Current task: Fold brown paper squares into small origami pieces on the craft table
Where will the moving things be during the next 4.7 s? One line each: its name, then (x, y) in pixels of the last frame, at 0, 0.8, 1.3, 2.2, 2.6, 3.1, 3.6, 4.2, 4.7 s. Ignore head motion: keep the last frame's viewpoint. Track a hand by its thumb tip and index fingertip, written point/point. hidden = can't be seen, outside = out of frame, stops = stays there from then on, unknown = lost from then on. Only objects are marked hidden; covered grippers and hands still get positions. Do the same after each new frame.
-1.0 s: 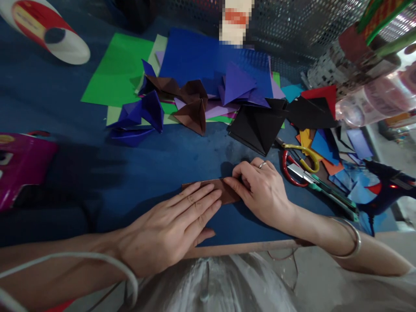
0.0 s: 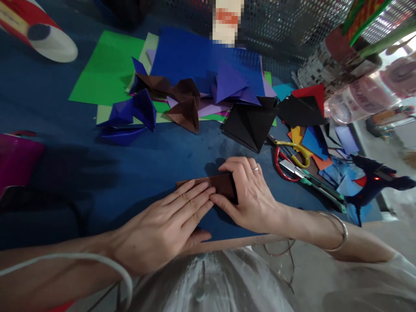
brown paper square: (211, 187) (210, 190) (207, 186) (205, 193) (208, 195) (211, 199) (209, 191) (208, 185) (220, 186)
left hand: (210, 229)/(214, 200) (209, 227)/(217, 200) (208, 228)/(217, 201) (167, 237)/(188, 213) (193, 197)/(193, 194) (208, 168)/(208, 163) (210, 191)/(222, 164) (205, 186)/(210, 141) (184, 187)/(215, 182)
right hand: (212, 193)/(220, 171) (230, 192)/(220, 165) (218, 189)/(214, 190) (219, 194)/(214, 190) (229, 188)/(221, 189) (227, 191)/(214, 180) (241, 195)/(225, 200) (230, 194)/(221, 196) (243, 185)/(229, 194)

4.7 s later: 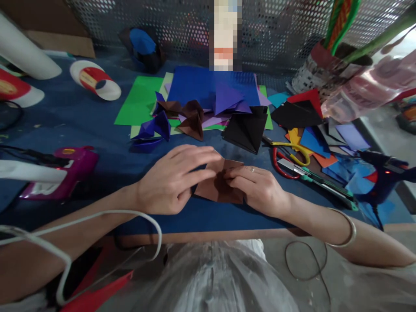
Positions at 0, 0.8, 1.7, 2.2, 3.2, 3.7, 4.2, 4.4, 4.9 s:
right hand: (240, 179)/(229, 188) (225, 191)/(229, 187) (224, 179)/(233, 178) (224, 178)/(227, 178) (225, 177)/(232, 184) stops

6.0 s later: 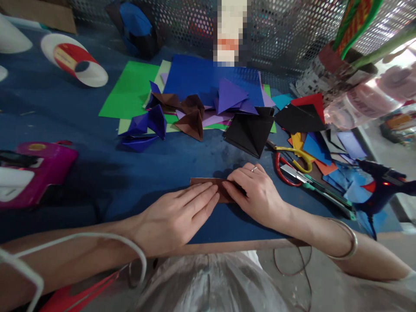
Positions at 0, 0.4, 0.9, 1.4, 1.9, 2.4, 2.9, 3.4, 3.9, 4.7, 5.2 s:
left hand: (201, 211)/(217, 198) (205, 213)/(218, 199) (215, 229)/(217, 201) (213, 234)/(215, 199) (189, 236)/(203, 202) (180, 235)/(196, 204) (224, 234)/(221, 208) (186, 230)/(194, 207) (187, 228)/(193, 209) (222, 239)/(222, 214) (213, 235)/(224, 211)
right hand: (225, 181)/(230, 189) (226, 182)/(231, 182) (235, 215)/(220, 209) (231, 219)/(224, 213) (234, 217)/(223, 207) (246, 215)/(236, 208) (243, 216)/(240, 214) (244, 214)/(237, 211) (216, 215)/(212, 212) (244, 218)/(238, 217) (245, 218)/(236, 213)

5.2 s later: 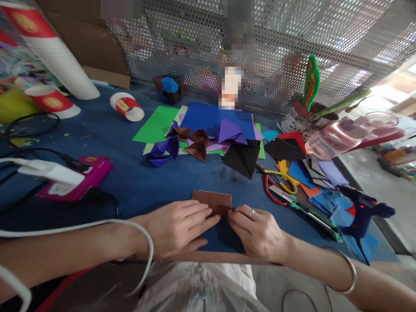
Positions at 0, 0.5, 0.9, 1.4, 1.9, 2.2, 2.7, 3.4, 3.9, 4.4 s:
brown paper square: (213, 202) (209, 204) (207, 205) (207, 204) (206, 205) (203, 212) (205, 205) (205, 192) (204, 192) (212, 195)
left hand: (207, 238)/(218, 220) (183, 232)/(202, 218) (185, 242)/(201, 220) (175, 230)/(194, 220) (206, 176)/(211, 166) (208, 189)/(217, 179) (204, 211)/(222, 186) (194, 187)/(210, 168) (195, 194)/(207, 166) (196, 194)/(215, 186)
right hand: (236, 225)/(229, 225) (243, 224)/(233, 221) (229, 224)/(214, 215) (231, 219)/(219, 218) (210, 208)/(213, 197) (222, 199)/(209, 200) (224, 200)/(210, 198) (221, 201)/(218, 205) (222, 203)/(217, 204) (219, 210)/(215, 210)

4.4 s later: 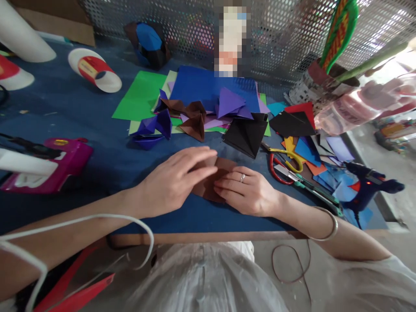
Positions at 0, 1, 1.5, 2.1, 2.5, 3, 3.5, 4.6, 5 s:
left hand: (195, 178)/(216, 169) (195, 201)/(210, 207) unknown
right hand: (221, 194)/(217, 193) (214, 181)/(222, 184) (215, 180)/(223, 184) (213, 181)/(223, 183) (211, 182)/(223, 173) (220, 178)/(228, 170) (227, 176)/(227, 177) (228, 197)/(211, 198) (226, 198)/(212, 199)

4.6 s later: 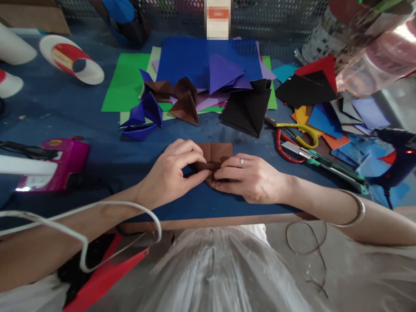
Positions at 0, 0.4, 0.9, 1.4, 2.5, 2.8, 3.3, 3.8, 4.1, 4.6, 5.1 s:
left hand: (207, 167)/(203, 170) (207, 168)/(200, 171) (206, 168)/(201, 171) (206, 167)/(201, 170) (205, 167)/(200, 168) (202, 167)/(198, 149) (201, 166)/(197, 144) (185, 156)/(195, 137) (180, 155)/(197, 140) (202, 187)/(215, 177) (200, 176)/(211, 160)
right hand: (227, 182)/(210, 185) (226, 183)/(210, 186) (226, 186)/(211, 187) (226, 185)/(213, 189) (222, 187)/(206, 186) stops

